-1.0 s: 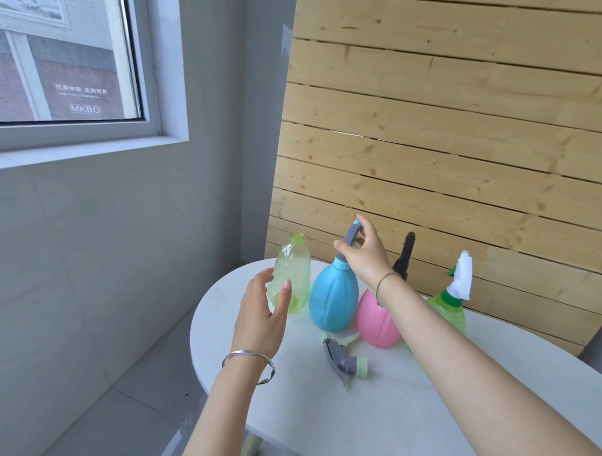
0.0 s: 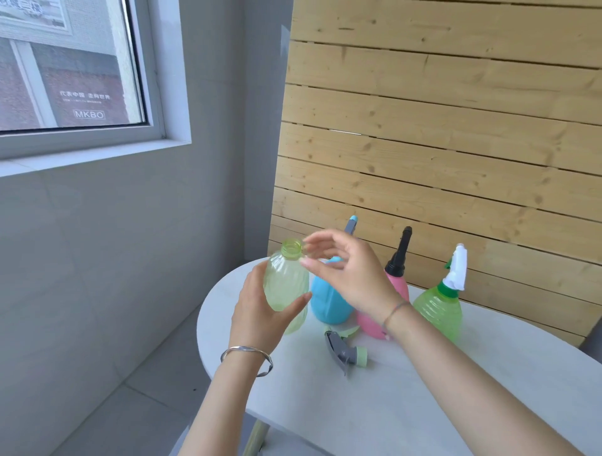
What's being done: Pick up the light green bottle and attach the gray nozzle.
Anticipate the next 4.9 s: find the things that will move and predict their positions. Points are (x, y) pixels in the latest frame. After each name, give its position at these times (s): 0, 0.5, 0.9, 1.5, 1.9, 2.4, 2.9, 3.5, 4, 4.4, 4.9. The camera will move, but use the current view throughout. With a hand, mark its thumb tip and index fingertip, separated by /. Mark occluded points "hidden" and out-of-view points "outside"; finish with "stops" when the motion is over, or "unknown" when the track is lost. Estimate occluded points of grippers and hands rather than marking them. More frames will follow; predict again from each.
light green translucent bottle: (286, 285) (307, 314) (319, 326) (342, 344) (364, 345) (372, 359) (378, 369) (389, 377) stops
gray spray nozzle with light green collar: (341, 350) (346, 352) (421, 249) (582, 177) (412, 260) (400, 282) (393, 287) (398, 292) stops
left hand: (310, 293)/(277, 263) (334, 321)/(298, 287) (345, 336)/(310, 300) (364, 363)/(336, 311) (395, 364)/(357, 312) (402, 373)/(368, 321) (377, 259)/(390, 253) (409, 278)/(402, 279) (409, 277)/(399, 279) (411, 281)/(397, 281) (410, 281)/(396, 283)
right hand: (301, 261)/(304, 247) (355, 364)/(347, 342) (420, 269)/(417, 254) (546, 204)/(544, 192) (391, 284)/(389, 265) (390, 308)/(384, 287) (386, 316)/(374, 295) (380, 312)/(375, 299) (393, 314)/(373, 296) (384, 317)/(377, 295) (390, 316)/(378, 297)

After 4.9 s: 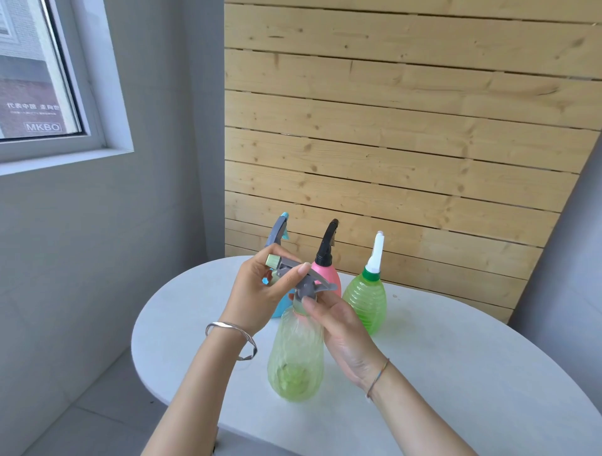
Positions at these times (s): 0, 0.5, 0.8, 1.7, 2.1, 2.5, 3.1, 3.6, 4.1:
light green translucent bottle: (296, 357) (297, 357) (297, 359) (298, 357) (303, 333) (263, 330) (209, 255) (221, 273) (224, 276)
gray spray nozzle with light green collar: (301, 278) (303, 278) (303, 280) (304, 276) (350, 245) (318, 239) (224, 187) (229, 213) (235, 217)
left hand: (307, 265)/(301, 269) (307, 267)/(302, 271) (308, 268)/(303, 270) (307, 265)/(295, 253) (323, 339)/(313, 308) (276, 337)/(282, 312) (182, 283)/(182, 281) (199, 293)/(195, 288) (203, 294)/(200, 290)
right hand: (298, 300)/(290, 284) (290, 305)/(297, 283) (294, 306)/(293, 286) (301, 303)/(291, 286) (338, 269)/(324, 259) (301, 268)/(292, 256) (210, 211)/(217, 203) (216, 230)/(225, 224) (220, 236)/(231, 227)

